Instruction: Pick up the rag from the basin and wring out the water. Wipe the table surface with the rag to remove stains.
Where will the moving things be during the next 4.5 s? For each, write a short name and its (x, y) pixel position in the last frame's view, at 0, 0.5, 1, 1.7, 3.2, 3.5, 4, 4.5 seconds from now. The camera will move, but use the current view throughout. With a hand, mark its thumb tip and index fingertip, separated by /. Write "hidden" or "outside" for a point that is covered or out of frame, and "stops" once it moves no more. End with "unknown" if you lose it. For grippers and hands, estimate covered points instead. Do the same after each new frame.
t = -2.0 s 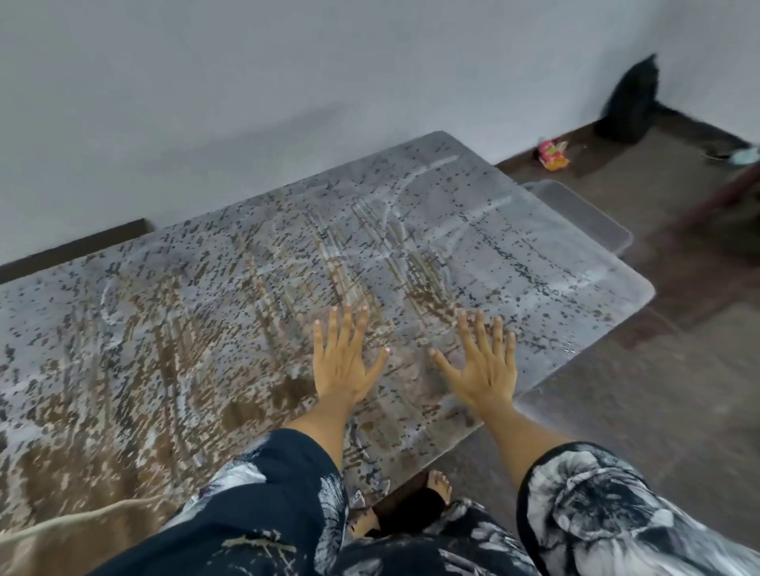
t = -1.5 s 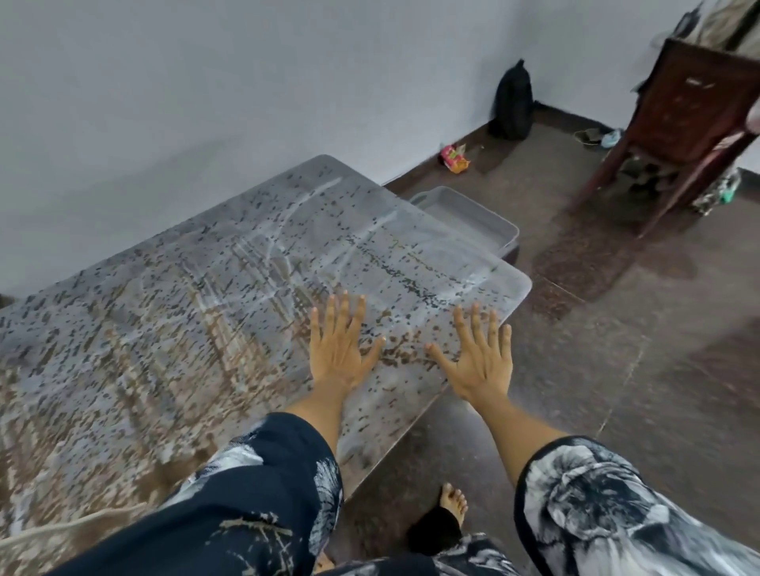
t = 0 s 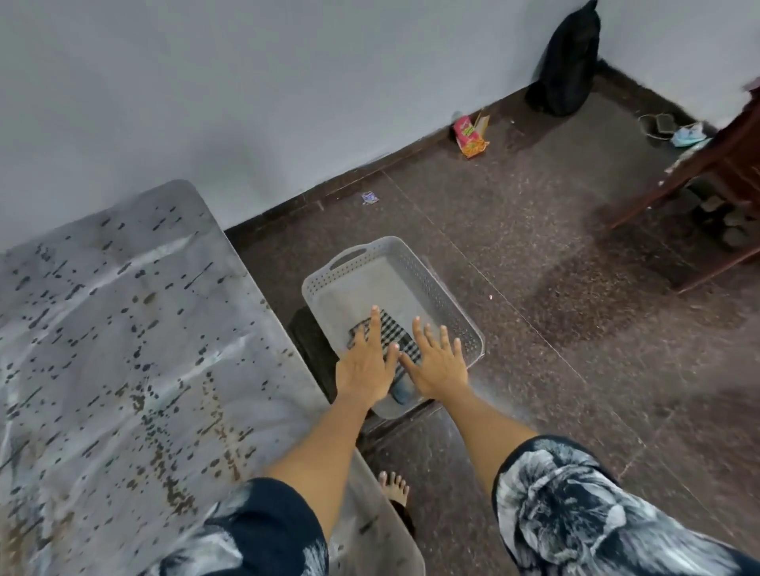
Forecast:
checkered cloth rag: (389, 347) (384, 347) (396, 331) (146, 413) outside outside outside outside
left hand: (397, 339)/(371, 304) (385, 344)/(366, 360) (386, 311)/(378, 320) (97, 393)/(105, 398) unknown
right hand: (399, 347)/(419, 314) (391, 344)/(403, 335) (396, 313)/(390, 323) (128, 392)/(158, 353) unknown

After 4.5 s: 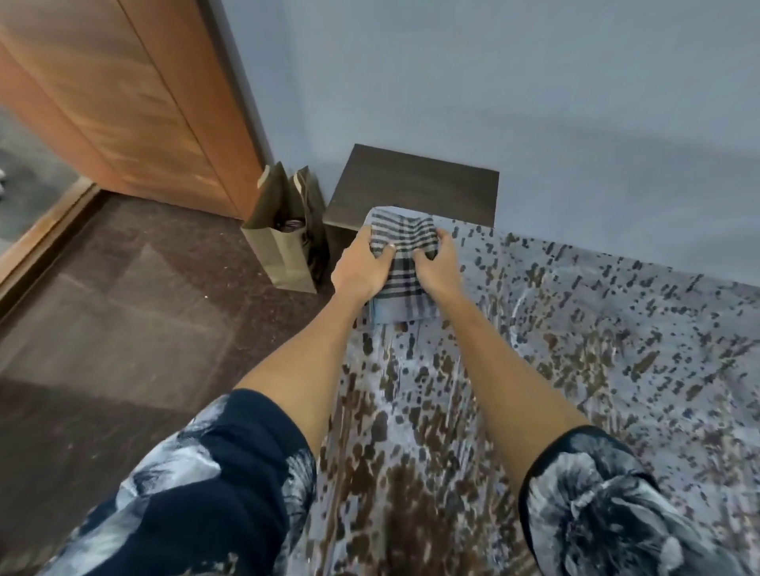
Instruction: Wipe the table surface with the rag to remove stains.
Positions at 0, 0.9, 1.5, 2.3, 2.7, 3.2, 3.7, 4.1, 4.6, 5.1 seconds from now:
checkered cloth rag: (403, 266) (391, 270) (391, 273) (413, 267) (376, 279) (378, 271) (385, 275) (394, 326) (363, 325) (387, 315)
left hand: (390, 240)/(380, 231) (339, 224)/(356, 262) (330, 229)/(362, 256) (322, 254)/(349, 263) (319, 256)/(348, 281) (308, 278)/(340, 284) (302, 294)/(335, 297) (298, 310)/(331, 314) (294, 320)/(326, 328) (290, 331)/(322, 334)
right hand: (420, 247)/(436, 227) (382, 250)/(380, 225) (382, 257)/(378, 231) (404, 242)/(413, 218) (357, 259)/(357, 236) (362, 251)/(372, 224) (371, 255)/(390, 229) (381, 312)/(380, 281) (341, 306)/(345, 277) (369, 293)/(385, 262)

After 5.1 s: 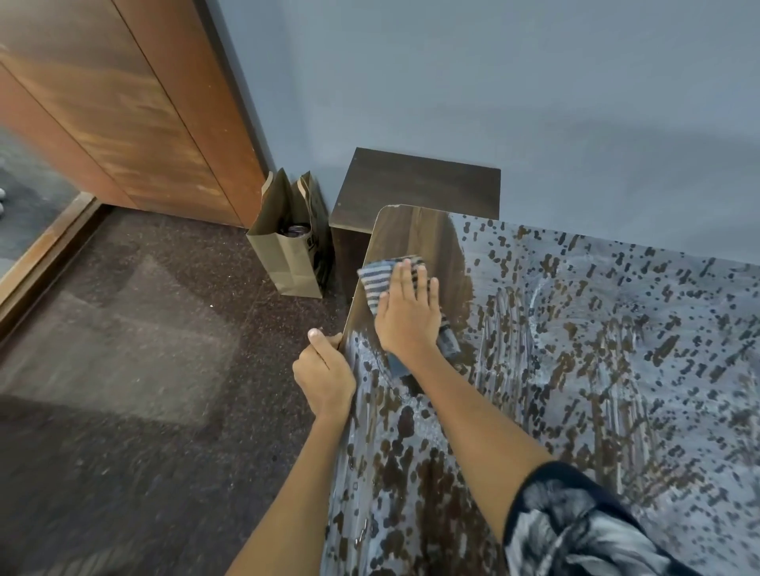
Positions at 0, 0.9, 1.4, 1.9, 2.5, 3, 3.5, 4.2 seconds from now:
checkered cloth rag: (405, 311) (382, 358) (403, 342) (412, 368) (411, 400) (381, 417) (378, 401) (368, 428)
left hand: (311, 329)/(341, 332) (296, 357)/(335, 369) (290, 381)/(327, 379) (287, 389)/(325, 385) (283, 404)/(320, 401) (282, 414)/(318, 411) (271, 434)/(314, 427) (263, 457)/(304, 446)
right hand: (386, 290)/(400, 258) (357, 350)/(360, 314) (381, 321)/(395, 287) (393, 346)/(394, 309) (393, 383)/(383, 345) (353, 422)/(344, 378) (346, 396)/(349, 351) (334, 430)/(326, 383)

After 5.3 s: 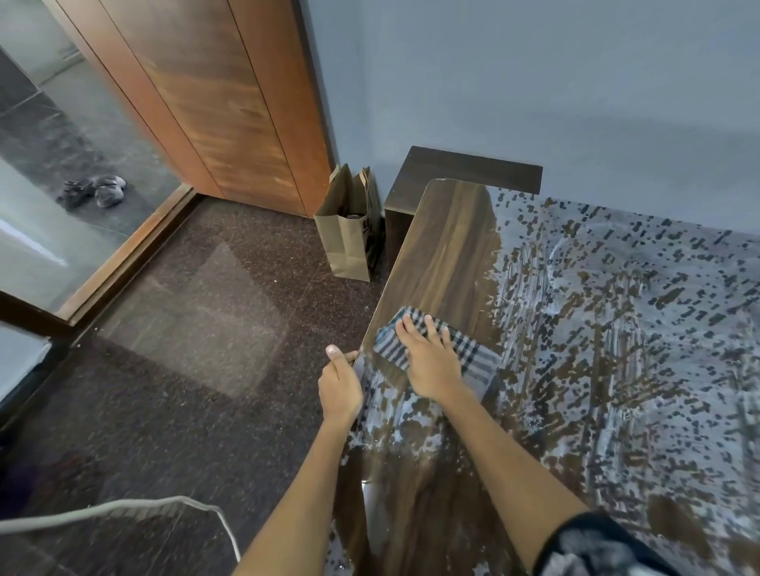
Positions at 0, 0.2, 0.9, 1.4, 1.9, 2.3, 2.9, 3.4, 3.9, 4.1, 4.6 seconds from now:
checkered cloth rag: (435, 352) (406, 361) (401, 378) (423, 376) (447, 426) (393, 410) (392, 412) (419, 429) (388, 467) (421, 455) (394, 479)
left hand: (328, 343)/(360, 352) (324, 351)/(342, 359) (310, 370)/(344, 381) (304, 380)/(345, 385) (298, 383)/(348, 392) (296, 382)/(345, 399) (290, 388)/(340, 398) (282, 404)/(336, 413) (274, 415)/(329, 430) (270, 426)/(326, 438) (258, 455)/(317, 463)
right hand: (418, 352)/(401, 312) (392, 366)/(360, 323) (387, 399)/(347, 358) (399, 384)/(376, 340) (418, 431)/(399, 395) (366, 437)/(339, 388) (360, 443)/(332, 395) (384, 456)/(367, 403) (379, 519)/(333, 482) (397, 486)/(366, 435) (380, 515)/(341, 479)

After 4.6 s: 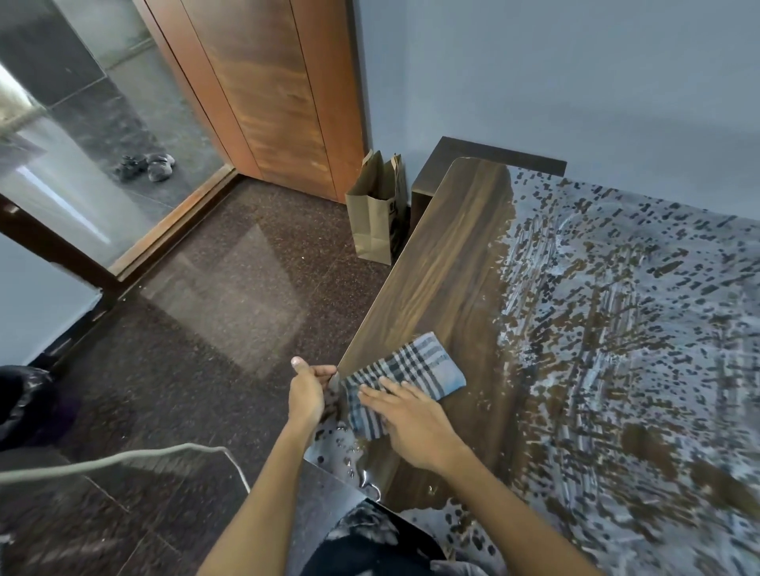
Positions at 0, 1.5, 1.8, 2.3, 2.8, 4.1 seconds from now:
checkered cloth rag: (401, 385) (368, 433) (357, 424) (393, 427) (381, 445) (463, 438)
left hand: (291, 355)/(337, 373) (276, 374)/(330, 385) (262, 378)/(320, 393) (265, 375)/(323, 397) (287, 359)/(337, 379) (342, 346)/(344, 351)
right hand: (387, 411)/(357, 380) (341, 458)/(324, 432) (332, 444)/(304, 400) (383, 451)/(349, 424) (379, 501)/(341, 493) (439, 473)/(408, 435)

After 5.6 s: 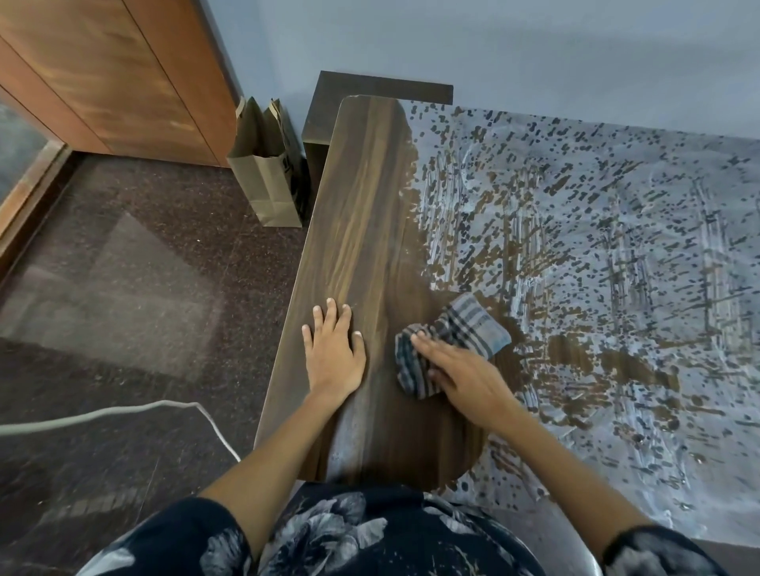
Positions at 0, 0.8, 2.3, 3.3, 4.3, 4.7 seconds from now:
checkered cloth rag: (449, 343) (470, 303) (424, 232) (438, 241) (428, 168) (449, 173)
left hand: (353, 327)/(344, 300) (368, 291)/(363, 266) (365, 287)/(355, 257) (374, 245)/(364, 218) (382, 192)/(374, 166) (385, 170)/(378, 146)
right hand: (431, 368)/(413, 332) (440, 298)/(434, 273) (395, 228)/(392, 210) (415, 244)/(406, 224) (403, 158)/(405, 142) (431, 162)/(433, 148)

